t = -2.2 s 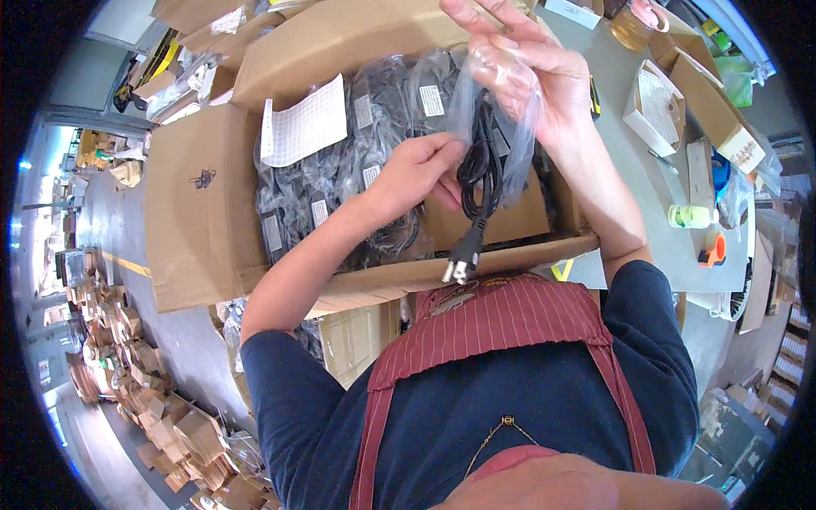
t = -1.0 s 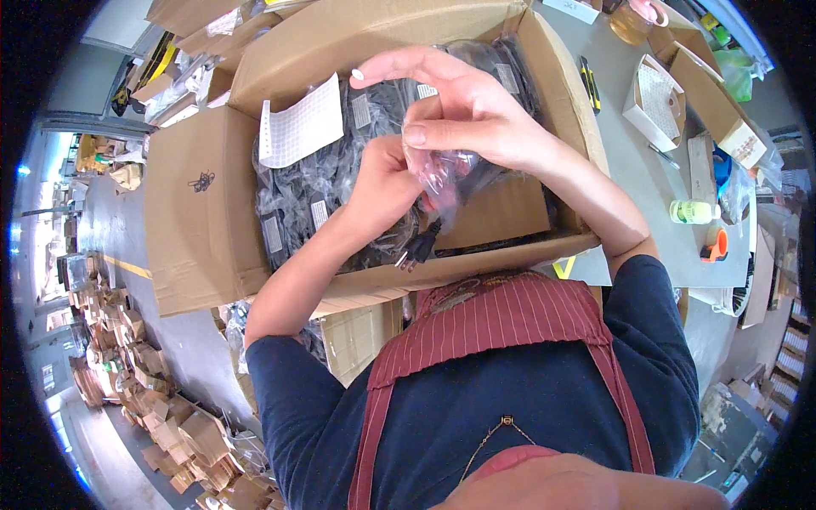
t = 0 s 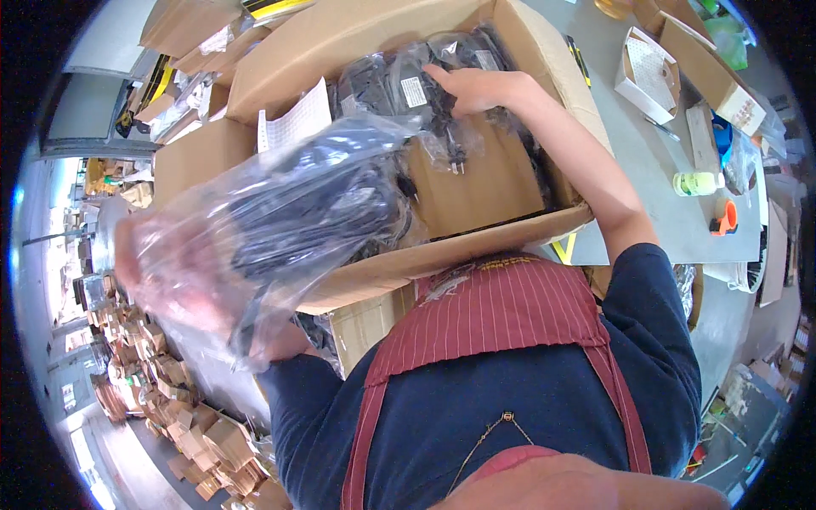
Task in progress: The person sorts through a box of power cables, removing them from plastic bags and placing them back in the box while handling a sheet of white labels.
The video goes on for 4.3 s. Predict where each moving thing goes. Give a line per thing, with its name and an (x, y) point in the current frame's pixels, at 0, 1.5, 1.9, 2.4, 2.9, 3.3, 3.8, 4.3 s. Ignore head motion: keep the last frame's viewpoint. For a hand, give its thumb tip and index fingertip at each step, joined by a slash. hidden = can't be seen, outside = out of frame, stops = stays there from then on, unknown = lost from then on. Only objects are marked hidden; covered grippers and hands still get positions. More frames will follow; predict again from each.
black power cable in clear plastic bag: (300, 217) (236, 402) (272, 344) (283, 333) (291, 330) (291, 332) hidden hidden
black power cable in clear plastic bag: (478, 61) (478, 61) (478, 61) (478, 61) (478, 61) (478, 61) (478, 61) (498, 109)
left hand: (141, 241)/(156, 220) (187, 426)/(191, 424) (219, 361)/(220, 351) (245, 331)/(243, 326) (269, 343)/(265, 335) (208, 328)/(192, 322) (427, 122)/(442, 105) (531, 184)/(541, 166)
right hand: (456, 113)/(429, 65) (466, 91)/(440, 58) (463, 95)/(437, 64) (460, 96)/(438, 60) (455, 80)/(438, 53) (468, 69)/(463, 27) (460, 56)/(451, 15) (463, 50)/(456, 18)

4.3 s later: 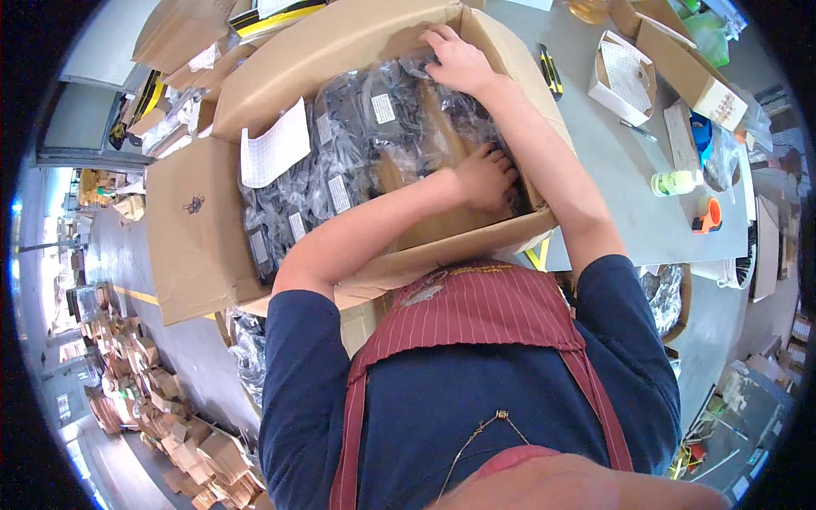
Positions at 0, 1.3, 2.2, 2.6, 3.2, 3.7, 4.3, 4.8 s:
black power cable in clear plastic bag: (469, 121) (436, 91) (356, 141) (356, 141) (349, 142) (308, 165) (313, 179) (298, 192)
left hand: (503, 193)/(513, 175) (392, 74)/(411, 64) (383, 228)/(419, 211) (414, 236)/(427, 222) (398, 234)/(404, 213) (357, 122)/(348, 118) (356, 125)/(341, 118) (365, 129)/(354, 114)
right hand: (432, 65)/(424, 34) (452, 31)/(440, 11) (437, 42)/(423, 26) (440, 44)/(424, 32) (435, 51)/(419, 44) (448, 19)/outside (373, 84)/(358, 64) (366, 97)/(357, 78)

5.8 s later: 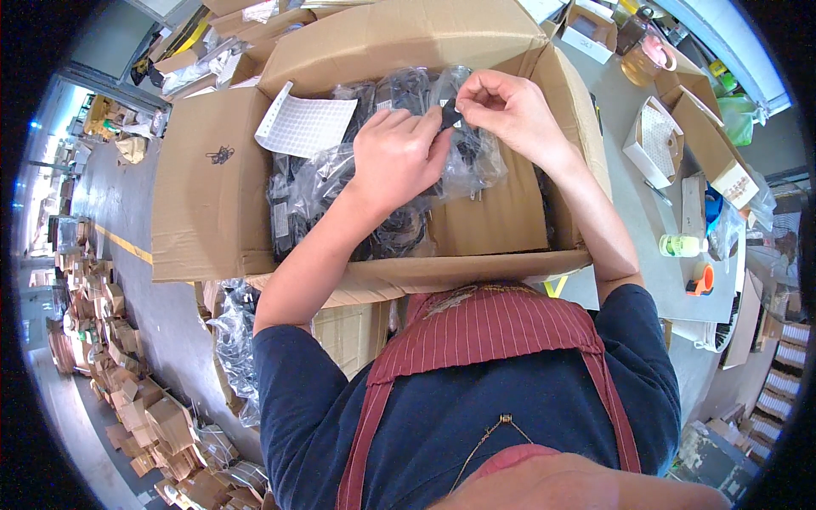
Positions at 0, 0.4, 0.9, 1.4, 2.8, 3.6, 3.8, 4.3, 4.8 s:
black power cable in clear plastic bag: (351, 178) (359, 179) (370, 178) (369, 178) (380, 177) (407, 162) (409, 160) (412, 157) (376, 193)
left hand: (447, 132)/(441, 113) (446, 128)/(441, 110) (447, 130)/(439, 111) (449, 133)/(440, 112) (457, 139)/(453, 115) (439, 119)/(429, 88) (440, 117)/(440, 78) (431, 117)/(441, 102) (476, 155)/(460, 149)
right hand: (464, 107)/(465, 105) (466, 99)/(460, 98) (464, 102)/(461, 100) (463, 111)/(465, 104) (474, 134)/(484, 111) (466, 135)/(461, 91) (467, 129)/(467, 81) (467, 133)/(461, 98) (474, 131)/(466, 94)

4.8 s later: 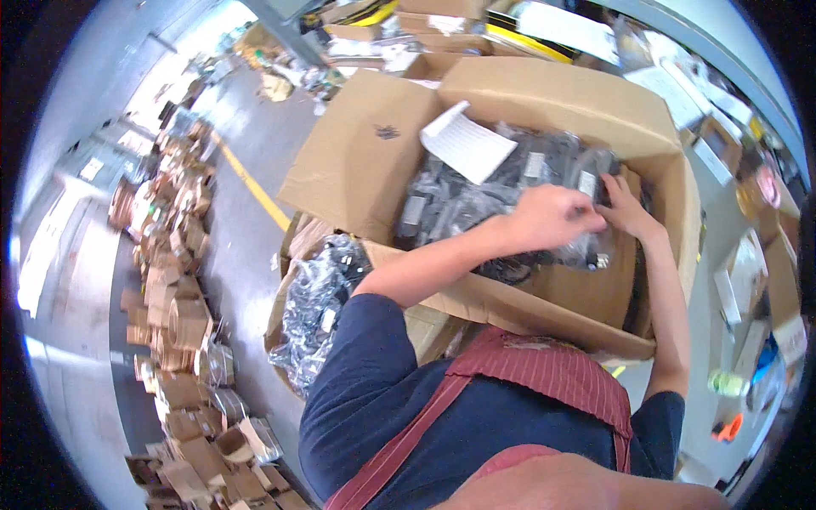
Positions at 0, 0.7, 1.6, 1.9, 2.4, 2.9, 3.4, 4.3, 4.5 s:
black power cable in clear plastic bag: (510, 223) (507, 216) (523, 229) (550, 229) (549, 196) (443, 214) (243, 269) (351, 291) (351, 291)
left hand: (595, 227)/(584, 217) (573, 243)/(581, 219) (558, 232)/(554, 209) (558, 206)/(556, 187) (526, 146)/(528, 133) (385, 130)/(382, 106) (193, 239)/(182, 228) (379, 290)/(376, 277) (357, 271)/(352, 264)
right hand: (597, 208)/(601, 173) (602, 211)/(603, 177) (598, 212)/(599, 177) (596, 210)/(597, 177) (596, 212)/(596, 179) (597, 212)/(596, 181) (605, 207)/(601, 177) (604, 210)/(599, 183) (608, 192)/(607, 179)

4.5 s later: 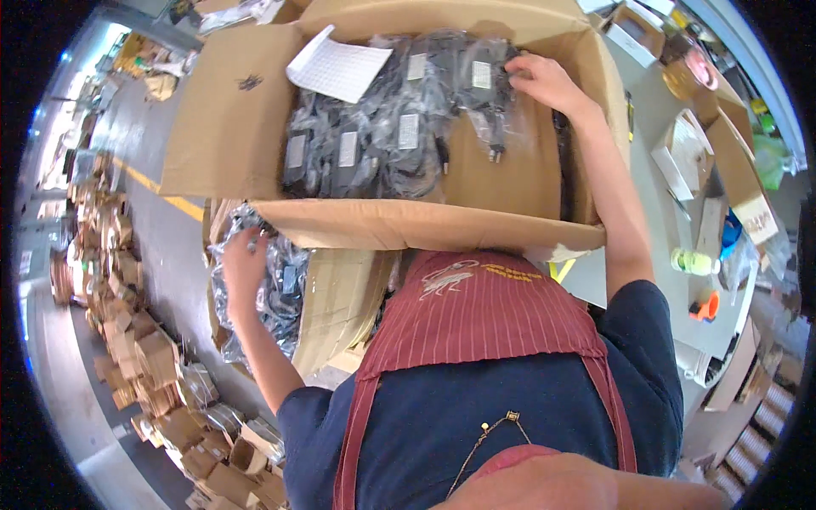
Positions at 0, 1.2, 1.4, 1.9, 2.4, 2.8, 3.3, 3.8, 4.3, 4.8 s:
sheet of white labels: (338, 66) (338, 66) (362, 62) (452, 38) (458, 98) (447, 103) (441, 110) (442, 114) stops
left hand: (262, 236)/(256, 231) (302, 63)/(290, 55) (329, 42)/(319, 37) (450, 44)/(446, 13) (456, 47)/(464, 42) (456, 55)/(455, 54) (457, 64)/(452, 67) stops
right hand: (513, 81)/(510, 69) (521, 95)/(520, 79) (519, 84)/(518, 72) (488, 48)/(479, 16) (494, 43)/(475, 34) (482, 52)/(473, 47) (478, 64)/(480, 53) (483, 67)/(486, 58) (486, 68)/(483, 62) (480, 72)/(479, 59)

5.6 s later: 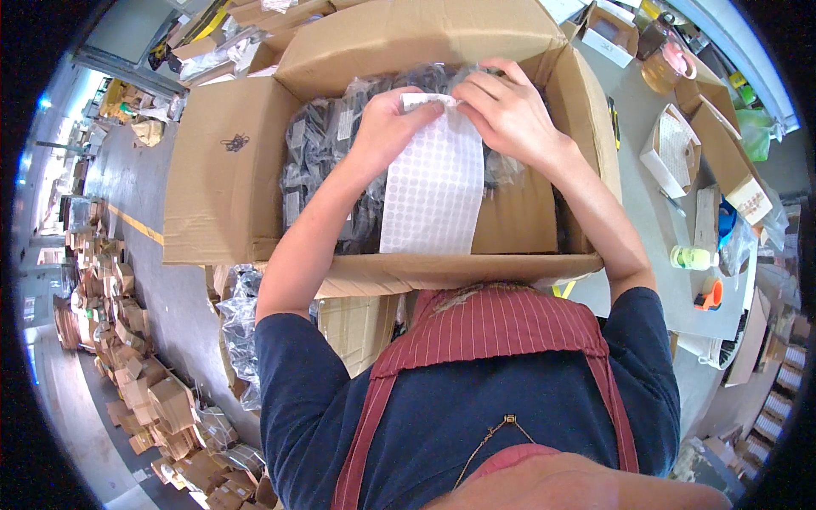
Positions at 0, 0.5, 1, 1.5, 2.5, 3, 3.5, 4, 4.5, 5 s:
black power cable in clear plastic bag: (500, 163) (500, 163) (500, 163) (500, 163) (475, 115) (494, 117) (487, 195) (485, 187) stops
sheet of white labels: (433, 176) (433, 174) (380, 131) (377, 122) stops
left hand: (439, 110)/(440, 110) (436, 108)/(437, 109) (333, 70)/(316, 51) (461, 194)/(497, 193) (460, 183)/(484, 169) (479, 149)/(497, 132) (476, 122)/(484, 138) (491, 138)/(472, 140) stops
right hand: (470, 107)/(463, 97) (467, 106)/(461, 100) (483, 77)/(474, 75) (500, 63)/(491, 61) (498, 72)/(491, 67) (514, 64)/(506, 58) (507, 67)/(499, 60) (517, 79)/(509, 77) (495, 111)/(494, 108) (487, 111)/(490, 106)

